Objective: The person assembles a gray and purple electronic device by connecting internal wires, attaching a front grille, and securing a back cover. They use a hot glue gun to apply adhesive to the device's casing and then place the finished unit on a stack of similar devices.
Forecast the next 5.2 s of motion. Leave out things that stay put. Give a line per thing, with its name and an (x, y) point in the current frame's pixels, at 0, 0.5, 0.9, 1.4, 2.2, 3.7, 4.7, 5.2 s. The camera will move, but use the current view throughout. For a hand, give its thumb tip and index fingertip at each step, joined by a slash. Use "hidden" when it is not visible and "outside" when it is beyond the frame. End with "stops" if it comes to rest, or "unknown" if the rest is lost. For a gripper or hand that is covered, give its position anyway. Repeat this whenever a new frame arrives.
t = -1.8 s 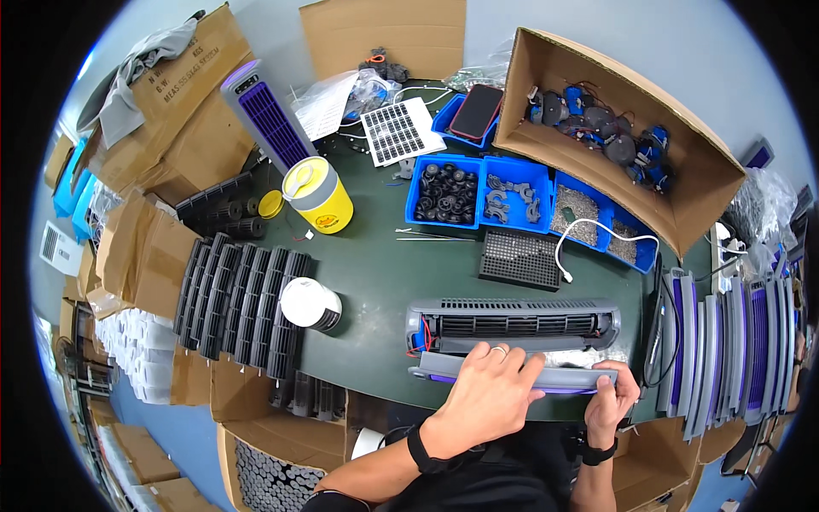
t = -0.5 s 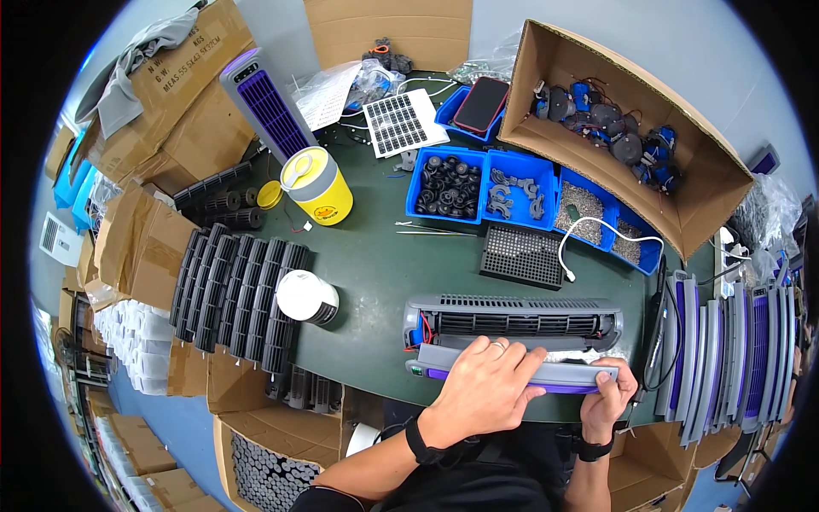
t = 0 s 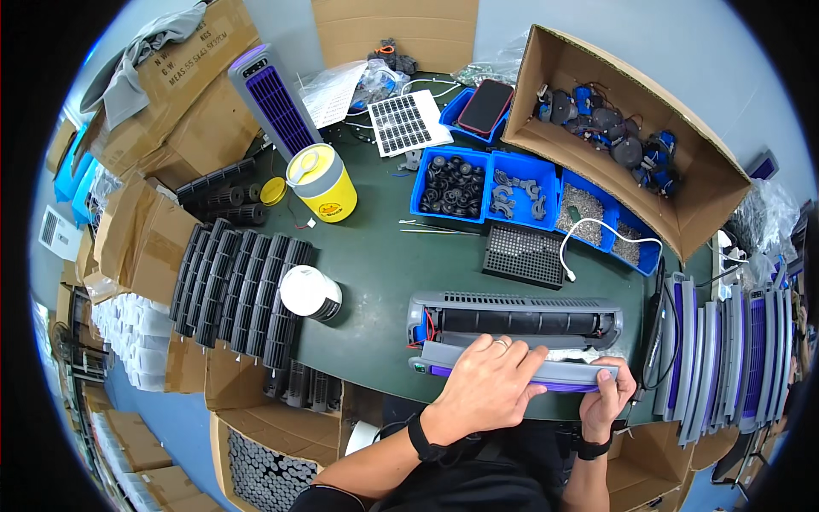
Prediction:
gray and purple front grille panel: (516, 370) (515, 370) (516, 370) (517, 365) (625, 368) (790, 182) (746, 155) (693, 239)
gray vented fan housing: (516, 320) (516, 320) (516, 320) (516, 320) (556, 385) (584, 294) (570, 353) (567, 396)
right hand: (603, 374)/(595, 366) (604, 374)/(596, 366) (604, 374)/(596, 366) (602, 365)/(594, 358) (551, 425)/(557, 381) unknown

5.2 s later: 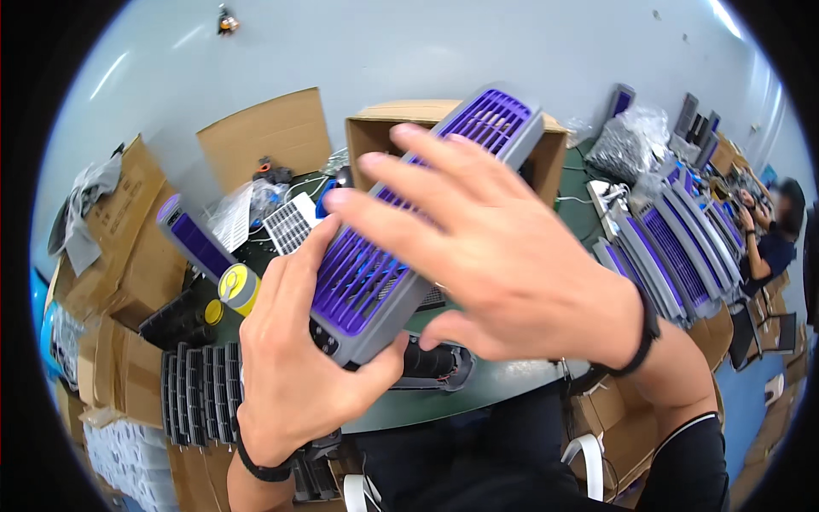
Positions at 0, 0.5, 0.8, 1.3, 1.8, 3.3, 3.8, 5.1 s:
gray and purple front grille panel: (416, 224) (419, 299) (412, 308) (415, 312) (401, 315) (399, 331) hidden hidden
gray vented fan housing: (416, 358) (381, 365) (378, 365) (341, 344) (346, 332) (381, 349) (405, 376) (442, 352)
left hand: (384, 333)/(335, 218) (376, 431)/(318, 291) (347, 436)/(295, 291) (364, 403)/(297, 270) (388, 396)/(330, 262) (344, 331)/(334, 287) (277, 338)/(272, 300) (363, 330)/(363, 346)
right hand: (427, 310)/(372, 217) (417, 375)/(393, 259) (391, 373)/(377, 284) (397, 386)/(371, 280) (387, 396)/(375, 273) (448, 397)/(435, 314) (526, 456)/(493, 347) (504, 295)/(501, 296)

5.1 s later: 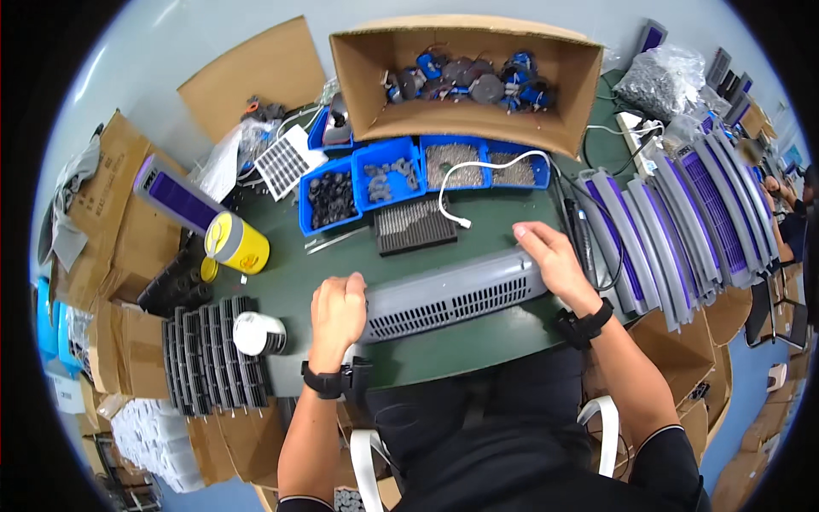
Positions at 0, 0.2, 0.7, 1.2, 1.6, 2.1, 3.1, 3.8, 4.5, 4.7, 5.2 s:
gray vented fan housing: (448, 297) (445, 296) (445, 283) (441, 282) (446, 292) stops
bunch of small screws: hidden hidden hidden hidden hidden hidden hidden hidden (469, 148) (449, 176) (442, 275)
left hand: (356, 276)/(360, 293) (351, 285)/(357, 291) (389, 324)/(355, 269) (371, 331)/(354, 270) (379, 345)/(356, 289) (403, 209)/(402, 202) (438, 179)/(440, 179) (470, 160)/(473, 159) (474, 147)/(473, 146) (452, 177)/(454, 179) (444, 271)/(447, 270)
right hand: (519, 231)/(515, 231) (512, 227)/(510, 226) (507, 216)/(512, 217) (505, 210)/(512, 224) (517, 224)/(519, 225) (516, 306)/(524, 314) (503, 313)/(514, 320) (502, 311)/(514, 320) (501, 312)/(512, 319) (502, 310)/(512, 319) (480, 309)/(491, 298)

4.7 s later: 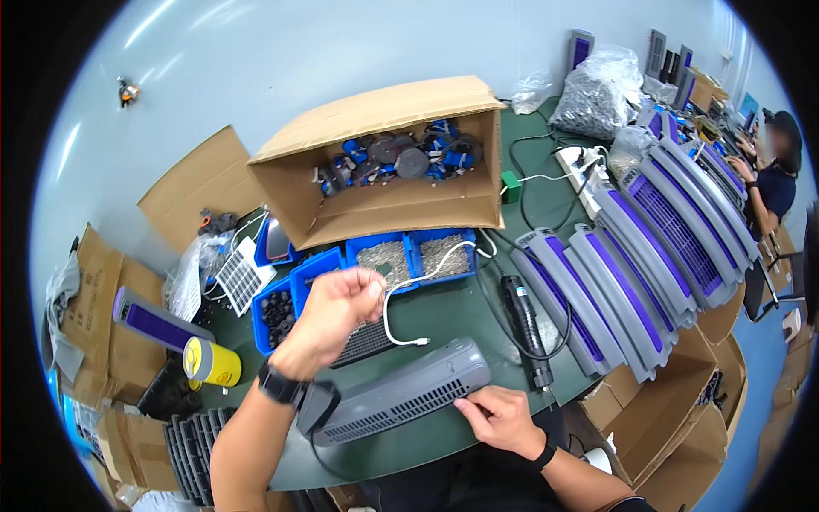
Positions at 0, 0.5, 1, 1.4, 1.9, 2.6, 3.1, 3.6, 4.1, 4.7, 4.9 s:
bunch of small screws: (377, 289) (378, 395) (410, 416) (424, 418) (434, 426) (427, 438) (424, 442) (393, 448) (390, 451) (344, 456) (318, 458)
left hand: (380, 290)/(383, 291) (378, 392)/(382, 389) (406, 415)/(409, 411) (422, 416)/(425, 412) (429, 422)/(432, 422) (423, 436)/(427, 434) (420, 440)/(422, 436) (387, 447)/(391, 444) (386, 450)/(388, 444) (340, 454)/(342, 451) (315, 459)/(316, 456)
right hand: (457, 403)/(470, 408) (418, 420)/(425, 412) (421, 428)/(423, 424) (432, 428)/(433, 422) (452, 427)/(454, 420) (455, 431)/(455, 422) (435, 450)/(428, 446) (421, 420)/(414, 422) (396, 457)/(391, 452) (361, 449)/(356, 447) (358, 444)/(350, 444)

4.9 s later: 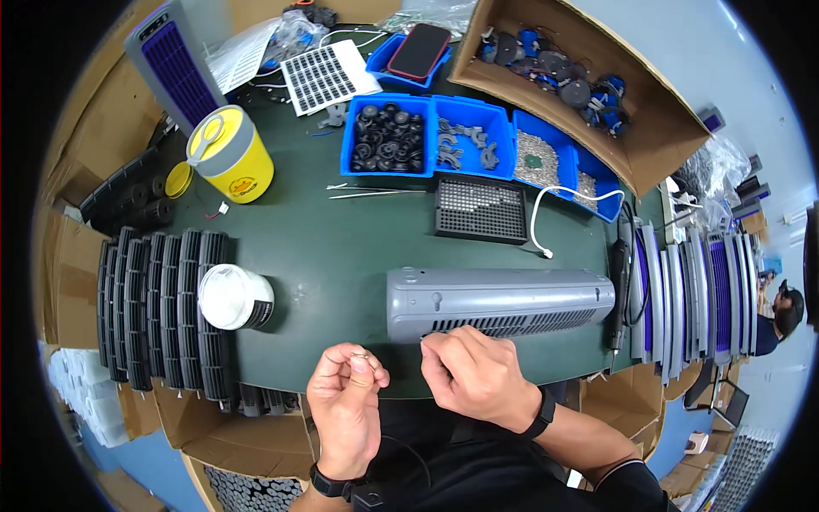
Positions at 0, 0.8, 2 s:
bunch of small screws: (366, 356) (343, 352) (347, 353)
left hand: (364, 357)/(362, 352) (340, 352)/(341, 349) (344, 355)/(345, 351)
right hand: (435, 348)/(435, 347) (434, 380)/(434, 373) (421, 361)/(429, 355)

